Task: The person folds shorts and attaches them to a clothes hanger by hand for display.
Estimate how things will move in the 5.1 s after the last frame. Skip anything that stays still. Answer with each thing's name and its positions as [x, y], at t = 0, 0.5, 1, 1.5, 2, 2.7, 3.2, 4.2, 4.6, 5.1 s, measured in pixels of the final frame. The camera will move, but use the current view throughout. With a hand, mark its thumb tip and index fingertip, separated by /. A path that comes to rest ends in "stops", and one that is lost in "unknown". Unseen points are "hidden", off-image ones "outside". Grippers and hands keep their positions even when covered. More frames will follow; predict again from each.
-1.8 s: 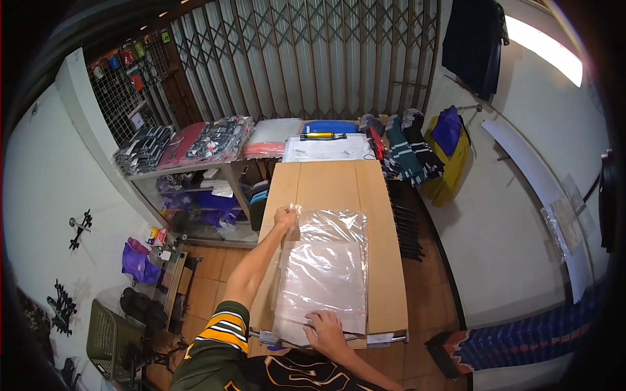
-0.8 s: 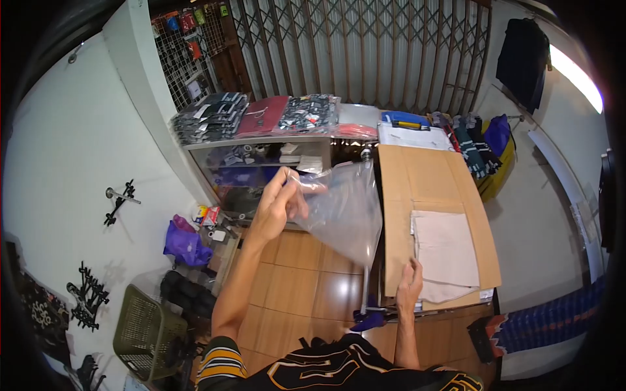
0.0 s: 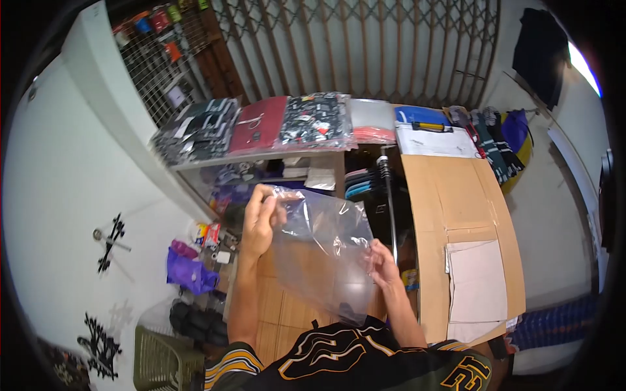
clear plastic bag: [323, 250] [342, 180] [372, 141] [387, 112] [372, 106] [369, 108] [368, 111] [372, 120] stops
left hand: [270, 195]/[276, 200] [298, 144]/[301, 147] [342, 115]/[345, 116] [361, 76]/[362, 79] [352, 81]/[352, 84] [357, 137]/[356, 127] [362, 148]/[360, 141] [341, 249]/[342, 242] [380, 301]/[386, 287] [451, 354]/[463, 342]
right hand: [373, 245]/[374, 247] [397, 171]/[393, 173] [427, 131]/[421, 136] [423, 82]/[424, 89] [380, 96]/[385, 92] [374, 114]/[376, 110] [377, 132]/[384, 126] [358, 259]/[366, 259] [371, 328]/[379, 328] outside

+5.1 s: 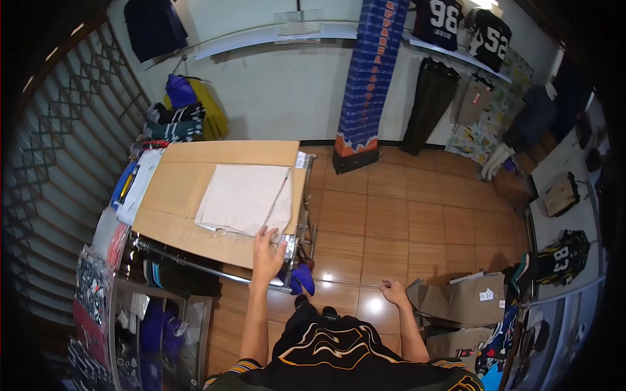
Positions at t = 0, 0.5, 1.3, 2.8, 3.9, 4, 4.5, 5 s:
beige shorts with tags: [246, 199] [246, 199] [240, 204] [224, 192] [242, 194] stops
left hand: [284, 244]/[276, 230] [292, 220]/[267, 209] [289, 200]/[265, 206] [197, 198]/[192, 200] [277, 197]/[255, 198] [280, 199]/[256, 203] [278, 197]/[253, 201] [324, 277]/[312, 276]
right hand: [377, 286]/[383, 281] [340, 217]/[341, 209] [240, 176]/[233, 171] [252, 185]/[241, 182] [283, 184]/[272, 169] [283, 190]/[272, 175] [283, 191]/[273, 177] [294, 240]/[281, 226]

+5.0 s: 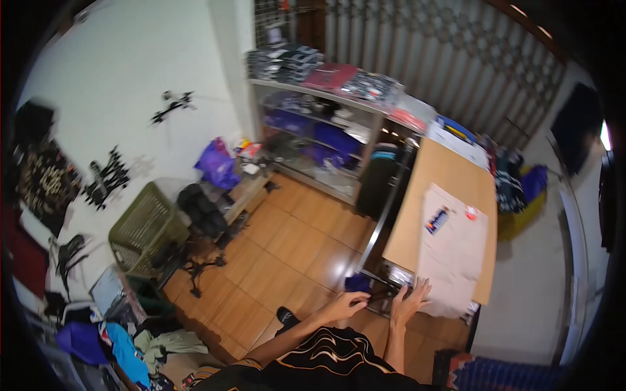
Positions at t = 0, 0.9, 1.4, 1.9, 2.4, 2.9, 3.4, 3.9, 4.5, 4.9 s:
black clip hanger: hidden [110, 192] [110, 192] [111, 191] [111, 190] [139, 227] [174, 265] [275, 309] [380, 357] [417, 349]
left hand: [365, 304]/[369, 295] [155, 259]/[154, 254] [107, 216]/[105, 216] [98, 209]/[97, 217] [97, 211]/[96, 216] [120, 243]/[119, 244] [150, 275]/[149, 273] [237, 289]/[238, 287] [351, 324]/[350, 326] [401, 312]/[401, 313]
right hand: [406, 287]/[421, 278] [190, 240]/[188, 235] [135, 178]/[138, 175] [127, 170]/[131, 170] [128, 171]/[131, 173] [166, 206]/[169, 207] [207, 254]/[213, 251] [323, 324]/[329, 323] [409, 380]/[411, 380] [432, 379]/[431, 379]

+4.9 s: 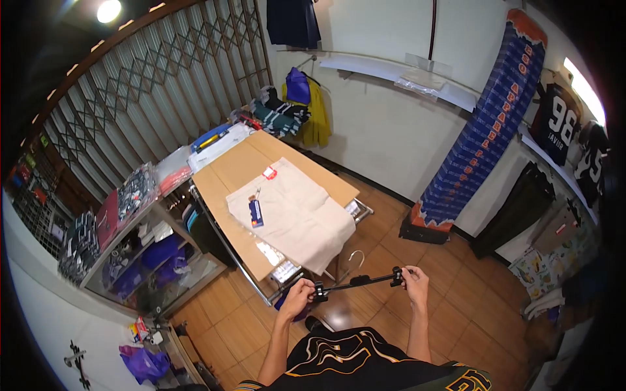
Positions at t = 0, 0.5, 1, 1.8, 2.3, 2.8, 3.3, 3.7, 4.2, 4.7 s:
black clip hanger: [359, 282] [318, 232] [269, 198] [253, 173] stops
left hand: [313, 288]/[314, 287] [277, 245]/[275, 245] [240, 224]/[239, 227] [236, 194]/[223, 198] [236, 194]/[221, 197] [232, 200]/[225, 203] [228, 195]/[229, 198] [227, 195]/[229, 199] [227, 197]/[223, 201] [231, 199]/[222, 200]
right hand: [404, 269]/[404, 268] [360, 216]/[362, 216] [303, 174]/[300, 173] [282, 156]/[286, 155] [240, 178]/[237, 171] [232, 186]/[230, 184] [227, 175]/[228, 177] [229, 181]/[229, 183] [230, 185]/[231, 187] [263, 165]/[259, 159]

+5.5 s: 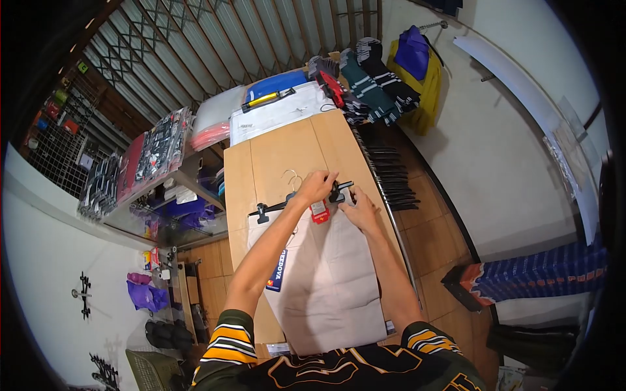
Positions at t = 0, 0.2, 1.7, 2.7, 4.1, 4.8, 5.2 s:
beige shorts with tags: [321, 279] [321, 277] [320, 276] [323, 272] [400, 390] outside outside
black clip hanger: [298, 199] [298, 199] [293, 201] [301, 193] [433, 363] outside outside
left hand: [337, 171]/[331, 183] [342, 164]/[331, 184] [345, 163]/[329, 179] [257, 229]/[247, 226] outside outside unknown
right hand: [340, 206]/[347, 193] [339, 202]/[345, 191] [346, 193]/[348, 196] [346, 199]/[344, 195] outside outside unknown

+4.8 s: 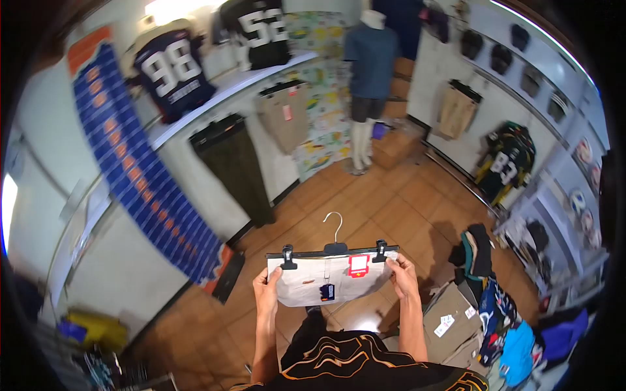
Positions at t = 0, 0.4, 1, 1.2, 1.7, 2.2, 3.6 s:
beige shorts with tags: [331, 280] [373, 240] [386, 196] [376, 185] [337, 162] [314, 140] [281, 141]
black clip hanger: [335, 251] [389, 212] [392, 175] [377, 162] [328, 145] [306, 126] [275, 132]
left hand: [278, 268]/[282, 266] [350, 182]/[352, 183] [368, 139]/[369, 142] [356, 132]/[356, 135] [314, 118]/[315, 120] [293, 97]/[292, 101] [341, 191]/[343, 196]
right hand: [387, 259]/[386, 255] [433, 218]/[433, 214] [430, 162]/[429, 160] [416, 142]/[413, 142] [361, 106]/[360, 108] [332, 88]/[331, 89] [361, 164]/[362, 166]

